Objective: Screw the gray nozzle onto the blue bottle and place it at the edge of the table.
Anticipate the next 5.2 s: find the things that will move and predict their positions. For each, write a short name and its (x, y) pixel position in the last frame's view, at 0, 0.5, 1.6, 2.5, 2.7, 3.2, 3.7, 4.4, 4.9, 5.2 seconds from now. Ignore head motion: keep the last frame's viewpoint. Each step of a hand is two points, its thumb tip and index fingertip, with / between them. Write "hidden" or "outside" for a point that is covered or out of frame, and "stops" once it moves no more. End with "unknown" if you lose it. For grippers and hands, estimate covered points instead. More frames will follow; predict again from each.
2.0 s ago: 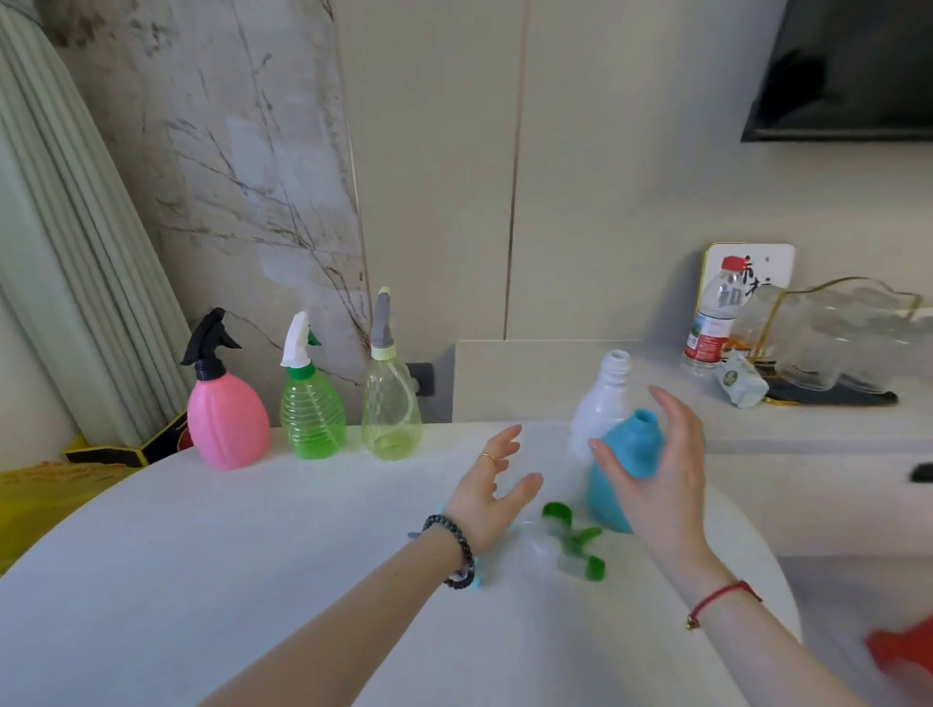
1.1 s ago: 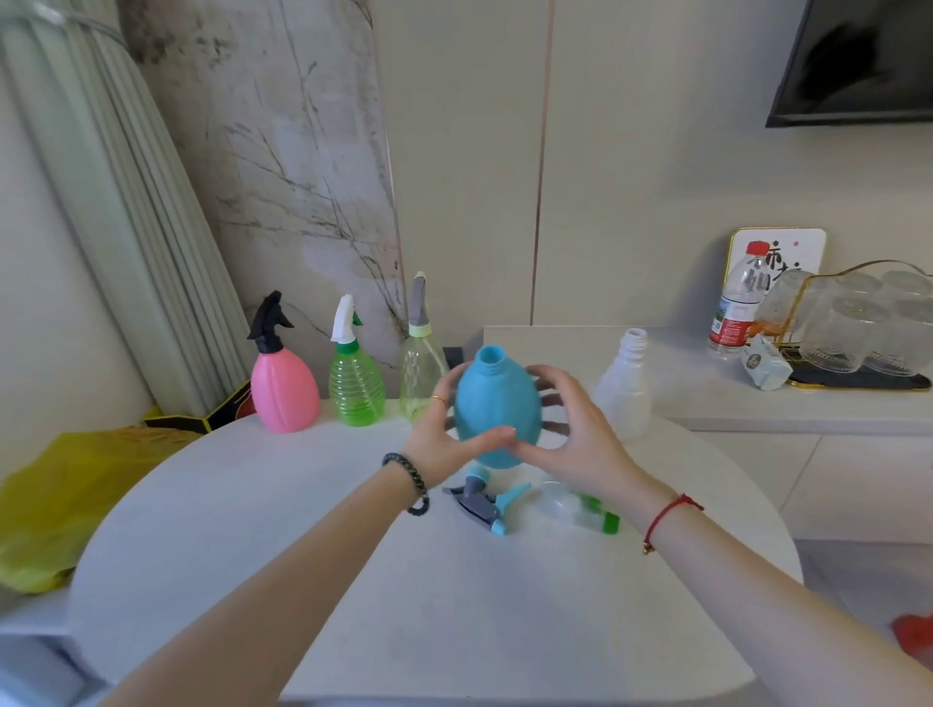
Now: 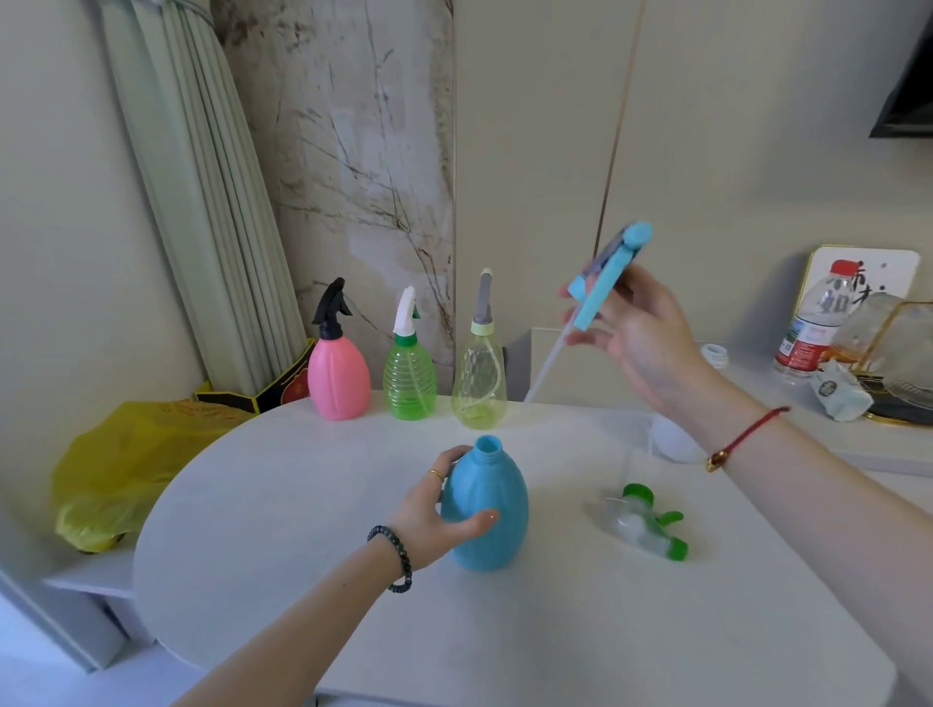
blue plastic bottle: (485, 506) (503, 514) (502, 515) (501, 515) (501, 516) (502, 516) (502, 516) (523, 528) (544, 439) (561, 390)
gray spray nozzle with blue trigger: (606, 271) (510, 415) (503, 407) (506, 423) (491, 421) (507, 413) (515, 423) (539, 423) (562, 349) (569, 316)
left hand: (497, 510)/(480, 451) (518, 522)/(498, 457) (516, 516)/(494, 457) (513, 515)/(489, 453) (515, 516)/(489, 453) (515, 517)/(491, 453) (515, 516)/(489, 452) (496, 512)/(490, 476) (537, 435)/(520, 397) (569, 387)/(542, 362)
right hand: (581, 285)/(578, 283) (502, 422)/(503, 411) (495, 415)/(510, 418) (480, 393)/(534, 420) (529, 420)/(481, 387) (525, 391)/(463, 362) (499, 424)/(515, 420) (580, 459)/(596, 399) (525, 482)/(562, 415) (547, 419)/(573, 368)

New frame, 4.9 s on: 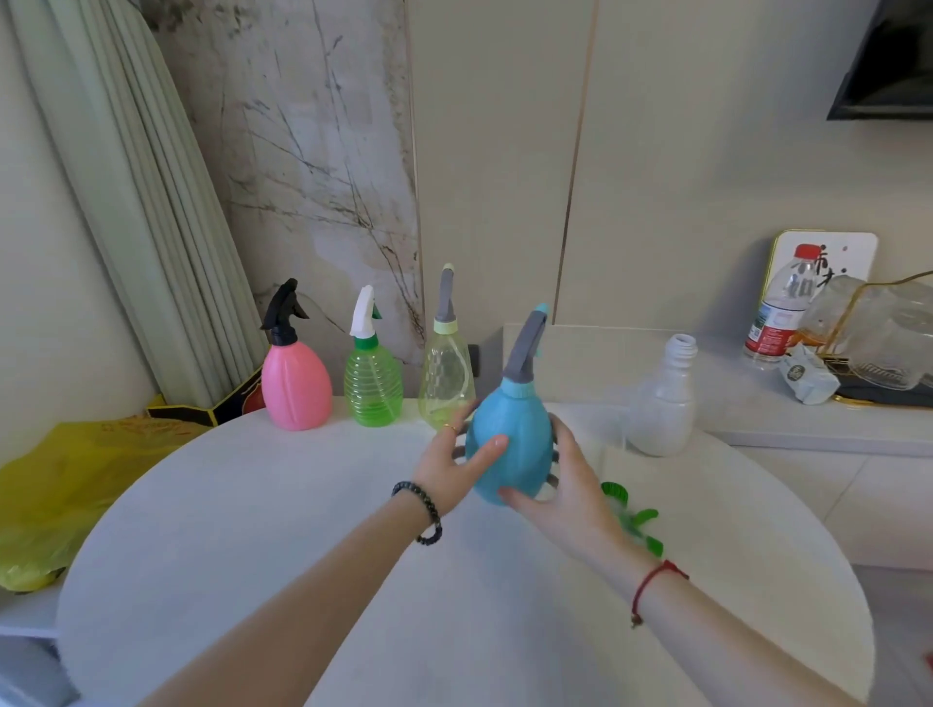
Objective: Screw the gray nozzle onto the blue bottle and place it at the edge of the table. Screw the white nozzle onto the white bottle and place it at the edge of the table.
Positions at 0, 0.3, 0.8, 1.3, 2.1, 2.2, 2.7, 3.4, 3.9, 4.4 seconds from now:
blue plastic bottle: (510, 443) (530, 387) (529, 398) stops
gray spray nozzle with blue trigger: (526, 346) (535, 310) stops
white plastic bottle: (663, 401) (663, 401) (663, 401) (665, 410) (518, 460) (511, 463) (463, 491) (454, 512) stops
white spray nozzle with green trigger: (627, 520) (627, 520) (627, 520) (627, 520) (627, 520) (627, 520) (627, 520) (652, 617) (664, 549) (695, 337)
left hand: (503, 439)/(485, 399) (537, 385)/(510, 360) (525, 407)/(485, 387) (489, 442)/(465, 408) (491, 471)/(457, 454) (493, 471)/(460, 460) (466, 456)/(447, 436) (487, 505)/(460, 454) stops
right hand: (492, 490)/(529, 416) (516, 419)/(542, 364) (591, 384)/(632, 333) (653, 389)/(667, 371) (547, 504)/(554, 417) (533, 502)/(544, 431) (525, 549)/(519, 471) (594, 596)/(585, 541) (627, 536)/(603, 514) (600, 312)/(571, 346)

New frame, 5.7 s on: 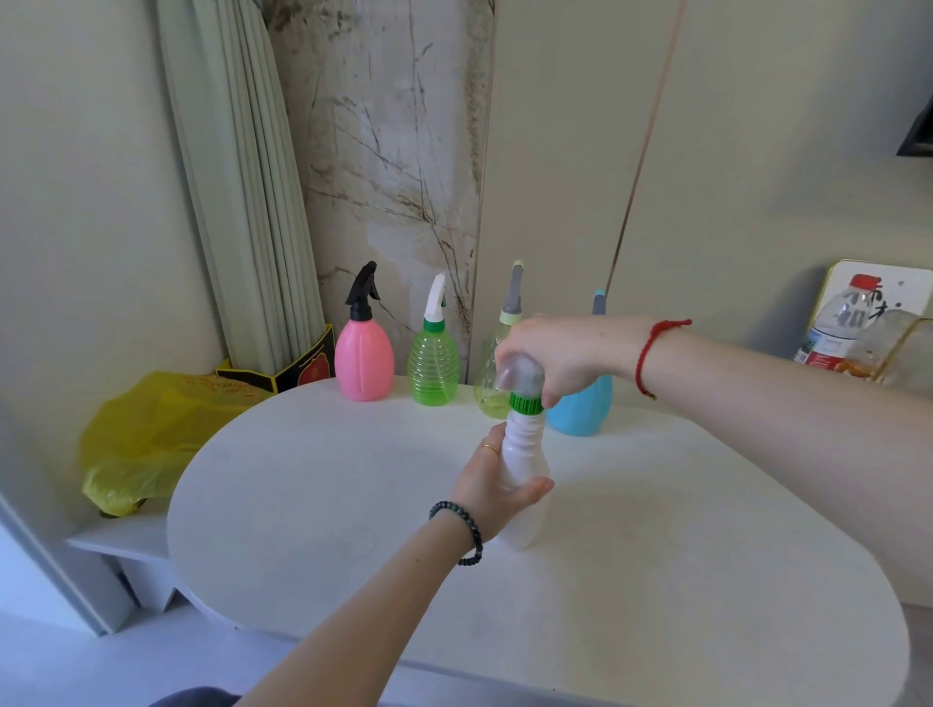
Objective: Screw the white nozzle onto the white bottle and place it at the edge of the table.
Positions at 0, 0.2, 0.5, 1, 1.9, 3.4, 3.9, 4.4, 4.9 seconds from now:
white plastic bottle: (522, 481) (523, 482) (523, 483) (523, 482) (524, 481) (531, 484) (539, 492) (555, 496) (569, 502)
white spray nozzle with green trigger: (525, 379) (525, 385) (542, 383) (542, 384) (521, 374) (548, 379) (565, 388) (580, 395) (587, 400)
left hand: (552, 476)/(527, 430) (552, 476)/(527, 428) (551, 475)/(525, 425) (550, 477)/(528, 431) (551, 474)/(528, 426) (536, 484)/(525, 423) (560, 506)/(518, 455) (553, 499)/(538, 462) (558, 506)/(550, 449)
right hand: (540, 405)/(509, 375) (536, 415)/(529, 388) (510, 406)/(544, 393) (500, 325)/(506, 343) (510, 407)/(519, 366) (521, 414)/(532, 367) (528, 431)/(547, 377) (548, 434)/(572, 386) (566, 438)/(565, 389)

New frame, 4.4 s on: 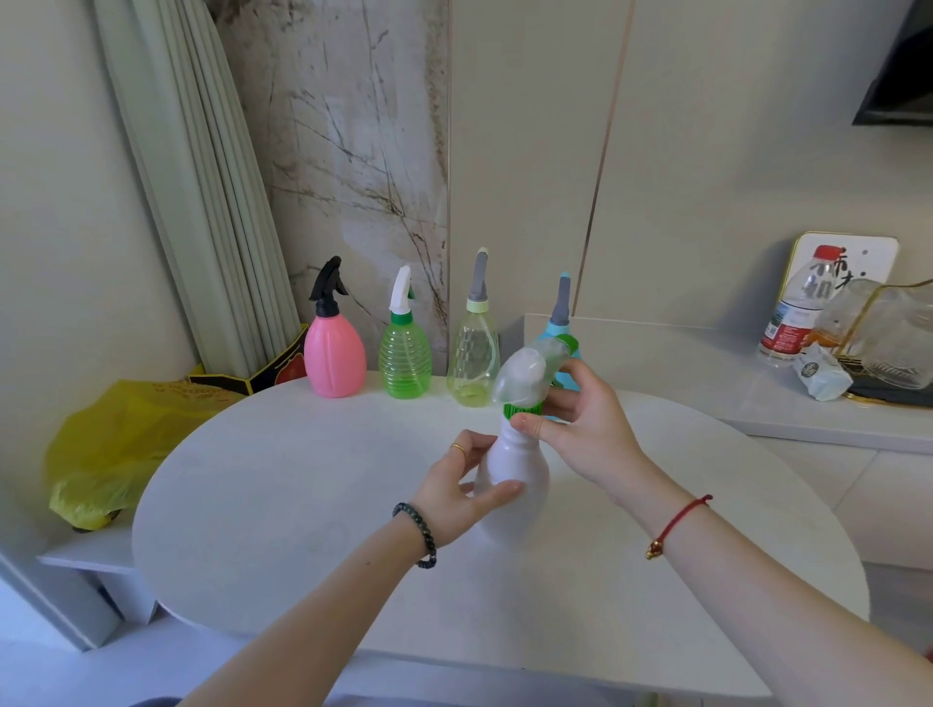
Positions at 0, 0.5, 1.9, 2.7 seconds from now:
white plastic bottle: (513, 480) (524, 485) (655, 368) (670, 358)
white spray nozzle with green trigger: (528, 376) (536, 381) (672, 292) (691, 279)
left hand: (519, 483)/(503, 448) (523, 490)/(515, 434) (647, 379)/(628, 353) (521, 465)/(520, 429)
right hand: (508, 419)/(530, 369) (525, 422)/(522, 373) (626, 397)/(660, 359) (791, 299)/(849, 222)

